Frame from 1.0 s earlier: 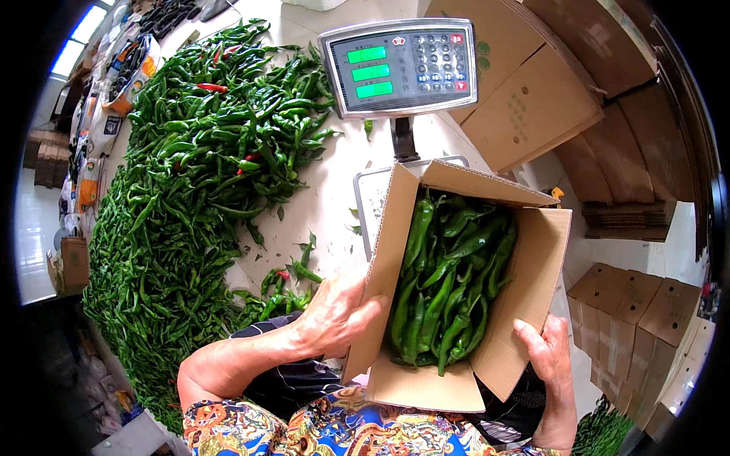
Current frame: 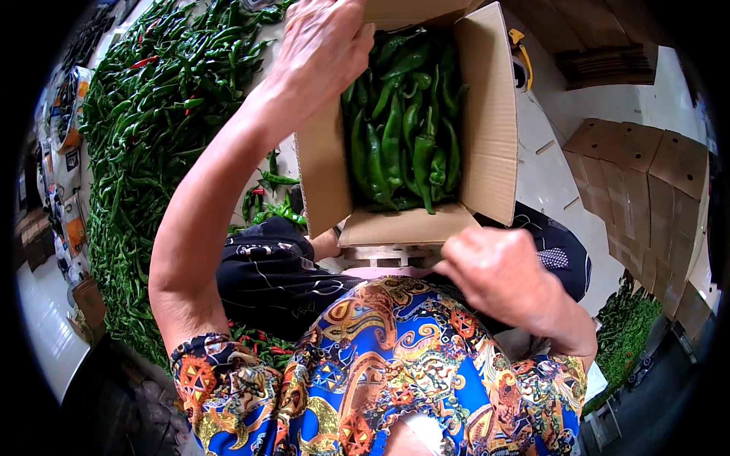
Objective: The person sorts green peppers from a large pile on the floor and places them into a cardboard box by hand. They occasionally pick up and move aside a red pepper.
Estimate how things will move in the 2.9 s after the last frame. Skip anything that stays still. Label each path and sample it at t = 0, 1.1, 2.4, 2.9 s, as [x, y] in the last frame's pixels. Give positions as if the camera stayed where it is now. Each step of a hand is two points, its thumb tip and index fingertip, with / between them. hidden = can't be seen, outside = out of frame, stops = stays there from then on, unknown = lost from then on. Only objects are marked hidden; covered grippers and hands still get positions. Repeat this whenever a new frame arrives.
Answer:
open cardboard box of green peppers: [404, 123] [395, 113] [385, 109] [385, 109]
long green pepper: [423, 168] [415, 109] [412, 146] [412, 146]
left hand: [375, 23]/outside [403, 115]/[396, 95] [349, 171]/[372, 158] [400, 124]/[386, 96]
right hand: [456, 266]/[461, 258] [405, 265]/[405, 250] [395, 243]/[394, 231] [399, 249]/[394, 232]

